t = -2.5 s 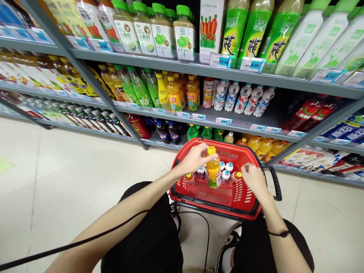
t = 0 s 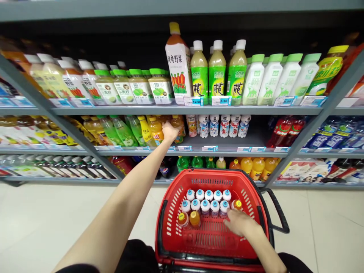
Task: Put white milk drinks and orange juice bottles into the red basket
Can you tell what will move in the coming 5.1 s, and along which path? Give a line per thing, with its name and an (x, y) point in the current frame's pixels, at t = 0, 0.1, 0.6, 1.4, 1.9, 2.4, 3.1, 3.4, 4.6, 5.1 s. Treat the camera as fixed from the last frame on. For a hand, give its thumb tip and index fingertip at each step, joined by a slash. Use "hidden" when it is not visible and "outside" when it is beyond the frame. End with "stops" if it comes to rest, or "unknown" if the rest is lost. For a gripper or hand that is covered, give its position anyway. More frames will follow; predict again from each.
Qoo orange juice bottle with yellow cap: (179, 129) (179, 130) (211, 196) (197, 214) (188, 220) (192, 214) (192, 212) (200, 203) (198, 196) (189, 200)
left hand: (182, 127)/(172, 121) (184, 130)/(176, 123) (210, 177)/(202, 164) (204, 202)/(203, 185) (181, 194)/(190, 184) (189, 199)/(191, 190) (183, 190)/(191, 183) (179, 179)/(190, 175) (180, 173)/(184, 175) (171, 169)/(181, 168)
right hand: (226, 220)/(227, 216) (227, 220)/(227, 216) (230, 187)/(217, 195) (198, 231)/(200, 212) (199, 245)/(200, 218) (203, 229)/(210, 208) (205, 226)/(211, 204) (218, 201)/(210, 206) (221, 196)/(206, 196) (211, 225)/(205, 204)

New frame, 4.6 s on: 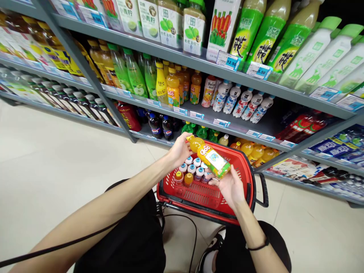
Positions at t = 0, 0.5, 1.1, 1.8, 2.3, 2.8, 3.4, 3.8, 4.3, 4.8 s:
Qoo orange juice bottle with yellow cap: (209, 157) (201, 157) (210, 159) (197, 185) stops
Qoo orange juice bottle with yellow cap: (173, 89) (173, 89) (173, 89) (173, 89) (173, 89) (173, 89) (175, 92) (197, 90) (220, 161) (210, 167)
left hand: (192, 134)/(195, 137) (186, 127)/(194, 130) (200, 136)/(202, 131) (199, 184)/(200, 182) (200, 182)/(199, 178) (208, 141)/(207, 142) (183, 88)/(171, 78) (204, 96)/(198, 81) (228, 148)/(224, 133) (211, 147)/(219, 136)
right hand: (230, 163)/(213, 160) (212, 183)/(215, 165) (213, 181)/(225, 156) (221, 189)/(222, 186) (224, 192)/(225, 190) (219, 192)/(220, 188) (214, 189)/(215, 185) (216, 183)/(215, 181) (227, 160)/(204, 167) (215, 177)/(206, 167)

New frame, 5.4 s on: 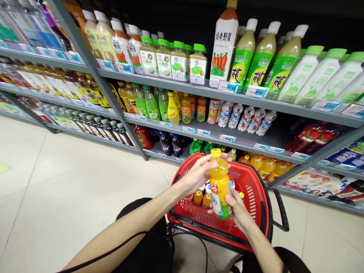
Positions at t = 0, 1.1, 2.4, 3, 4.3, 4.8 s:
Qoo orange juice bottle with yellow cap: (220, 186) (217, 184) (212, 176) (214, 171) (225, 206) (219, 204)
left hand: (218, 164)/(226, 155) (216, 157)/(221, 157) (193, 140)/(205, 144) (191, 140)/(207, 141) (229, 205)/(227, 201) (221, 210)/(221, 204)
right hand: (224, 195)/(218, 185) (219, 194)/(220, 187) (228, 198)/(232, 188) (231, 187)/(226, 177) (233, 201)/(235, 201) (234, 199)/(238, 198)

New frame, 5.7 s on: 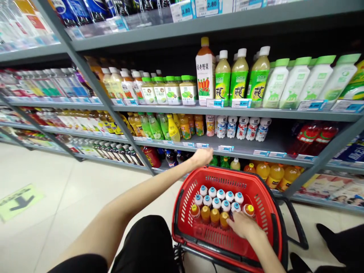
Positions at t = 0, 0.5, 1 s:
left hand: (210, 157)/(210, 155) (192, 124)/(187, 116) unknown
right hand: (229, 219)/(233, 220) (225, 219)/(226, 217) (225, 219)/(225, 218)

